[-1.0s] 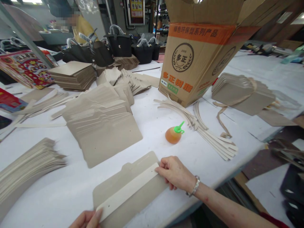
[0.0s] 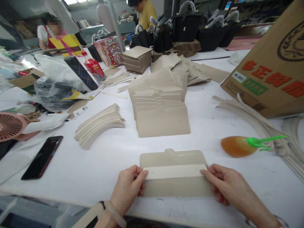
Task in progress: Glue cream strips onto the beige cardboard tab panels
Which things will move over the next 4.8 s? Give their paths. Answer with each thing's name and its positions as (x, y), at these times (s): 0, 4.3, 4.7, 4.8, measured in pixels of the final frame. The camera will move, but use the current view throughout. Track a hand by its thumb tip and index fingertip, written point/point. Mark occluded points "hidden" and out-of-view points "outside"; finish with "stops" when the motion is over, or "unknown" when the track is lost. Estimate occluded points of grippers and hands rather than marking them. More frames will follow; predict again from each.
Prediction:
narrow cream strip: hidden (202, 217) (174, 166) (173, 162)
right hand: (201, 170)/(213, 184) (221, 207)/(216, 212) (204, 157)/(210, 167) (201, 154)/(208, 165)

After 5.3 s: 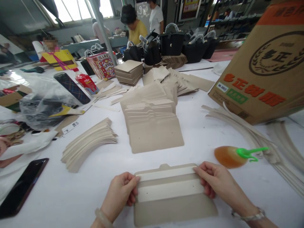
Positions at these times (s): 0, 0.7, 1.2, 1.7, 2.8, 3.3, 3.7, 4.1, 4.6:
right hand: (193, 166)/(201, 179) (194, 167)/(199, 176) (195, 167)/(200, 175) (194, 167)/(200, 176) (195, 168)/(195, 170) unknown

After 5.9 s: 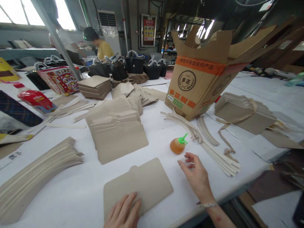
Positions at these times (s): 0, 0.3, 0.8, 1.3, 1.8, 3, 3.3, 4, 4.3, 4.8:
amber glue bottle with green nozzle: (178, 146) (176, 145) (200, 170) (199, 174) (189, 188) (183, 182) (184, 182) (184, 181) (191, 173) (149, 198)
left hand: (132, 212)/(138, 201) (133, 215)/(140, 203) (132, 218)/(141, 205) (133, 219)/(142, 206) (133, 220)/(142, 208) (133, 220)/(142, 207) (132, 221)/(142, 208) (133, 221)/(142, 208) (134, 223)/(142, 209) outside/(134, 221)
right hand: (180, 160)/(183, 155) (173, 148)/(177, 141) (210, 166)/(204, 156) (203, 173)/(199, 160) (188, 202)/(191, 173) (181, 188)/(184, 168) (181, 186)/(184, 167) (181, 186)/(185, 167) (192, 168)/(187, 162) (144, 207)/(151, 180)

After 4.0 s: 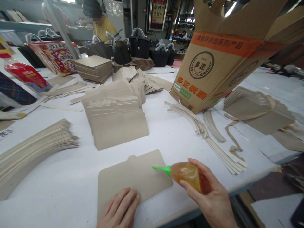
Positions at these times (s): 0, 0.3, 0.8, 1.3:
amber glue bottle with green nozzle: (186, 176) (195, 169) (145, 191) (142, 187)
left hand: (128, 210)/(138, 198) (129, 214)/(138, 199) (120, 227)/(129, 210) (117, 225)/(127, 210)
right hand: (183, 181)/(189, 161) (199, 163)/(192, 157) (141, 200)/(150, 172) (137, 197)/(145, 171)

